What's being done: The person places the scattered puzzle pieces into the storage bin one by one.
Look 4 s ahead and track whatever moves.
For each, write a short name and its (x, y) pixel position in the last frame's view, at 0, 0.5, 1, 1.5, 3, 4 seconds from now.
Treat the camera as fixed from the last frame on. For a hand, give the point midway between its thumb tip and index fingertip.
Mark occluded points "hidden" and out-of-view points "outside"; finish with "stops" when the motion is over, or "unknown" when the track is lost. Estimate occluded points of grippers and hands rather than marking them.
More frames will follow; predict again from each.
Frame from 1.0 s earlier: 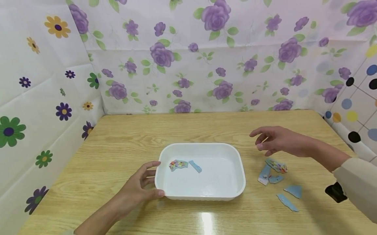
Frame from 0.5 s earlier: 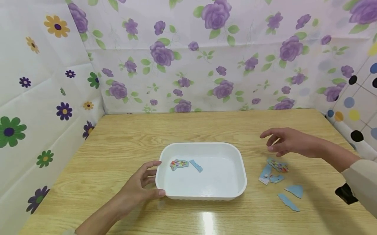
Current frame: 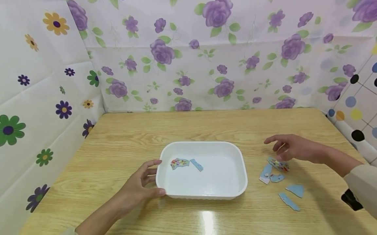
right hand: (266, 149) (269, 154) (273, 159) (274, 162) (273, 162) (276, 155)

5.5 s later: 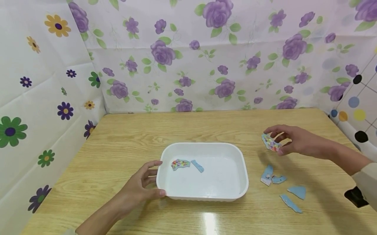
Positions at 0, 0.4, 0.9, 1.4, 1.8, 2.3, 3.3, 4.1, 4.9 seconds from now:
multicolored patterned puzzle piece: (272, 143) (264, 139) (257, 135) (247, 137) (235, 146) (222, 153) (211, 168) stops
right hand: (265, 141) (259, 137) (251, 134) (241, 136) (231, 144) (218, 151) (211, 159) (231, 146) (250, 145)

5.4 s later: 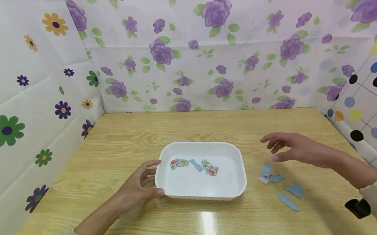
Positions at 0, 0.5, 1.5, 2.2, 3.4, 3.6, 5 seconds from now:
light blue triangular puzzle piece: (296, 191) (296, 191) (296, 191) (296, 191) (294, 190) (294, 190) (292, 174)
right hand: (261, 149) (276, 155) (288, 177) (287, 187) (283, 189) (285, 189) (284, 172)

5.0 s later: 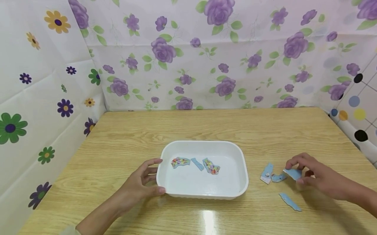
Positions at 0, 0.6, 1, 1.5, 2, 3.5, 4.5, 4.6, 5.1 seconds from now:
light blue triangular puzzle piece: (294, 174) (293, 163) (292, 159) (286, 156) (279, 156) (245, 152) (227, 169) stops
right hand: (286, 171) (285, 161) (284, 158) (278, 156) (272, 153) (239, 152) (226, 155) (227, 155) (237, 151)

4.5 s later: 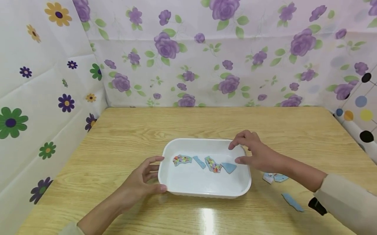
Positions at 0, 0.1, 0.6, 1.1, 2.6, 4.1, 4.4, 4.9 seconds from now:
right hand: (229, 154) (230, 154) (240, 150) (248, 149) (265, 167) (262, 173) (262, 172) (265, 168)

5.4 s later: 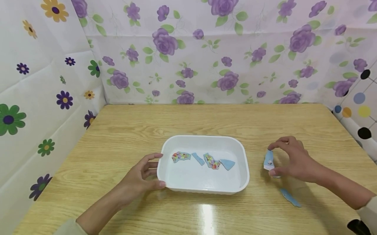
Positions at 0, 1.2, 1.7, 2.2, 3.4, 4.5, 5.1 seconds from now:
light blue puzzle piece with white end: (269, 160) (267, 156) (264, 148) (245, 144) (211, 148) (187, 168) (189, 177)
right hand: (264, 159) (262, 155) (259, 147) (240, 143) (208, 148) (183, 167) (188, 162)

